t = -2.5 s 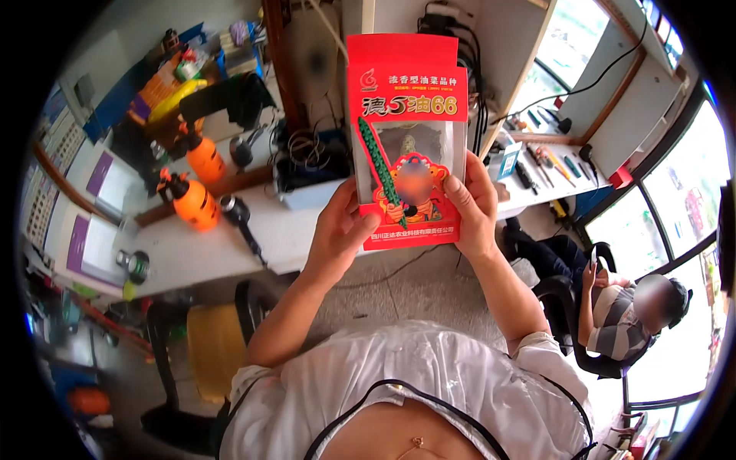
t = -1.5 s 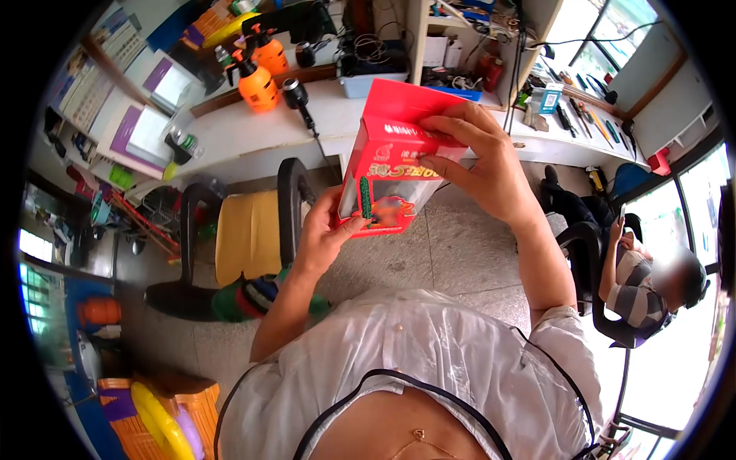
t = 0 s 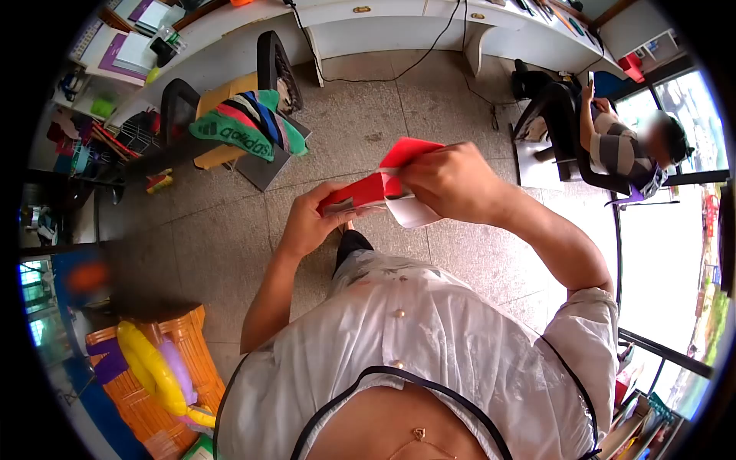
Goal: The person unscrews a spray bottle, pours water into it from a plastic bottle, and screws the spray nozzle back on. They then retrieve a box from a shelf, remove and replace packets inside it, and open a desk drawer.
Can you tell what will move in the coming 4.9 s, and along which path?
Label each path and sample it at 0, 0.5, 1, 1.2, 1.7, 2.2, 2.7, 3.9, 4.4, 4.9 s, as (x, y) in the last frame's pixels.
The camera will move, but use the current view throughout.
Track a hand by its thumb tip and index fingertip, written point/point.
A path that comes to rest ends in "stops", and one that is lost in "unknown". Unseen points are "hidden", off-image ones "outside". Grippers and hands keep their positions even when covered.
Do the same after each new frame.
red seed box with clear window: (379, 190) (416, 242) (430, 253) (427, 247) (430, 249) (416, 250) (366, 245) (356, 258) (350, 259) (357, 253)
clear packet of dark seeds: hidden (451, 176) (470, 167) (466, 164) (467, 160) (501, 101) (492, 106) (469, 164) (461, 165) (461, 156)
clear packet of dark seeds: hidden hidden hidden hidden hidden (377, 151) (344, 164) (294, 192) (285, 194) (303, 176)
left hand: (352, 215)/(348, 192) (414, 257)/(391, 164) (425, 250)/(415, 184) (424, 244)/(414, 200) (425, 240)/(412, 204) (405, 246)/(394, 213) (346, 243)/(330, 217) (315, 267)/(295, 207) (304, 269)/(285, 212) (312, 263)/(293, 215)
right hand: (418, 187)/(415, 182) (488, 148)/(486, 142) (498, 114)/(485, 104) (506, 116)/(499, 89) (506, 161)/(505, 156) (572, 101)/(556, 101) (552, 102)/(537, 99) (472, 185)/(462, 154) (471, 178)/(456, 153) (473, 162)/(457, 143)

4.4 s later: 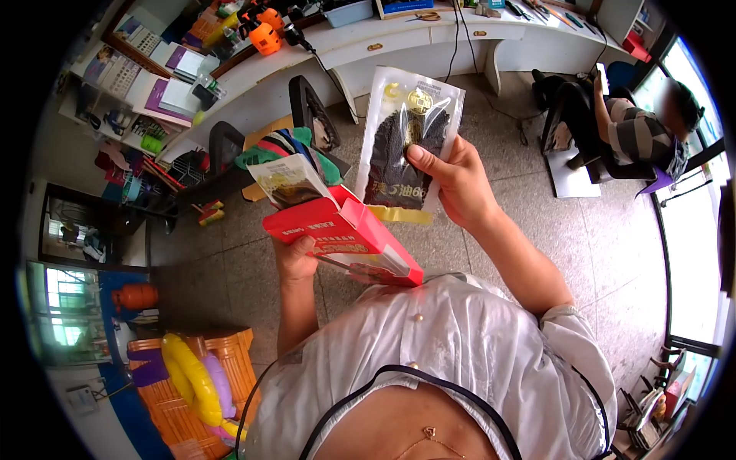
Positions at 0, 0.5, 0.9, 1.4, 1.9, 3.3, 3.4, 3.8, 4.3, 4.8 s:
red seed box with clear window: (347, 238) (348, 229) (367, 237) (372, 244) (370, 246) (384, 228) (386, 232) (395, 239) (396, 233) (406, 226)
clear packet of dark seeds: (407, 144) (411, 138) (398, 116) (414, 87) (397, 91) hidden hidden hidden (376, 81) (373, 104)
clear packet of dark seeds: (294, 187) (303, 171) (373, 166) (383, 162) (386, 156) (382, 98) (377, 101) (385, 133) (391, 138) (394, 143)
left hand: (308, 242)/(297, 203) (310, 233)/(299, 200) (358, 230)/(349, 200) (360, 249)/(357, 236) (361, 245)/(358, 225) (361, 199)/(367, 186) (360, 196)/(367, 184) (375, 217)/(380, 204) (377, 208)/(382, 196) (393, 206)/(374, 177)
right hand: (413, 150)/(406, 137) (418, 139)/(409, 131) (419, 153)/(398, 145) (418, 120)/(401, 120) (392, 153)/(384, 146) (390, 91)/(384, 77) (387, 96)/(380, 81) (393, 106)/(385, 107) (392, 131)/(389, 123) (403, 138)/(397, 133)

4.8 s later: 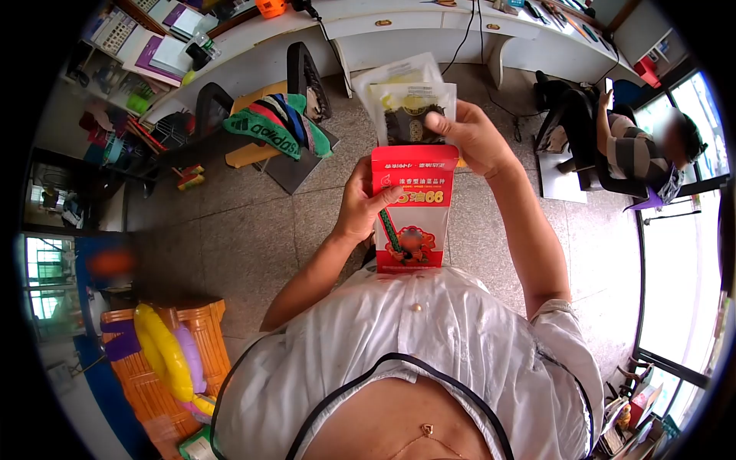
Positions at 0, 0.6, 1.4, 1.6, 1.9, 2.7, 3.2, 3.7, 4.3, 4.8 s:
red seed box with clear window: (412, 209) (410, 210) (415, 212) (417, 212) (418, 213) (418, 215) (422, 216) (423, 216) (427, 212) (429, 202)
clear packet of dark seeds: (397, 76) (427, 90) (447, 99) (455, 98) (425, 109) hidden hidden hidden hidden hidden
clear packet of dark seeds: (413, 121) (414, 126) (425, 128) (429, 127) (411, 135) hidden hidden hidden hidden hidden
left hand: (401, 187)/(382, 154) (399, 185)/(381, 159) (397, 181)/(393, 161) (400, 182)/(392, 162) (403, 185)/(392, 165) (391, 180)/(393, 163) (400, 179)/(390, 147) (400, 169)/(401, 162) (401, 162)/(405, 164) (407, 152)/(400, 146)
right hand: (426, 117)/(417, 110) (433, 112)/(428, 117) (443, 117)/(436, 117) (453, 108)/(441, 108) (430, 122)/(426, 134) (430, 143)/(430, 149) (429, 155)/(424, 151) (429, 158)/(425, 152) (460, 150)/(455, 137) (457, 149)/(447, 143)

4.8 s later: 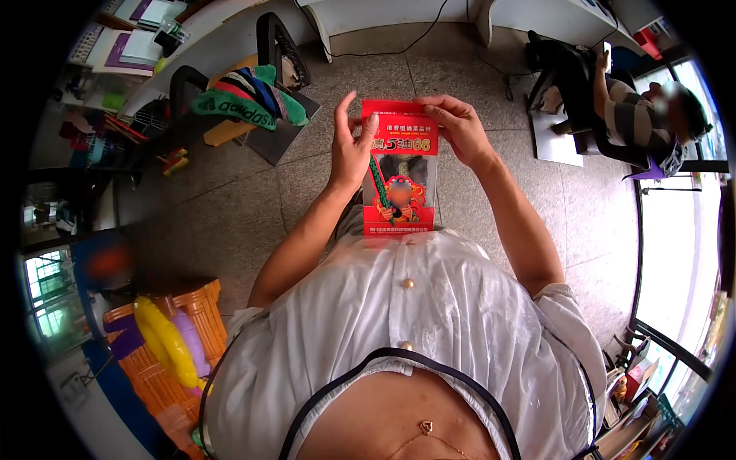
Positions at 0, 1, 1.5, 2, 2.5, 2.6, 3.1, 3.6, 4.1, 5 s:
red seed box with clear window: (399, 168) (366, 11) outside outside outside outside outside outside outside outside
left hand: (370, 115)/(364, 108) (332, 2)/(327, 6) outside outside outside outside (359, 2)/(357, 4) (360, 11)/(362, 14) outside outside
right hand: (428, 107)/(417, 101) (407, 12)/(406, 18) outside outside outside outside outside outside outside outside

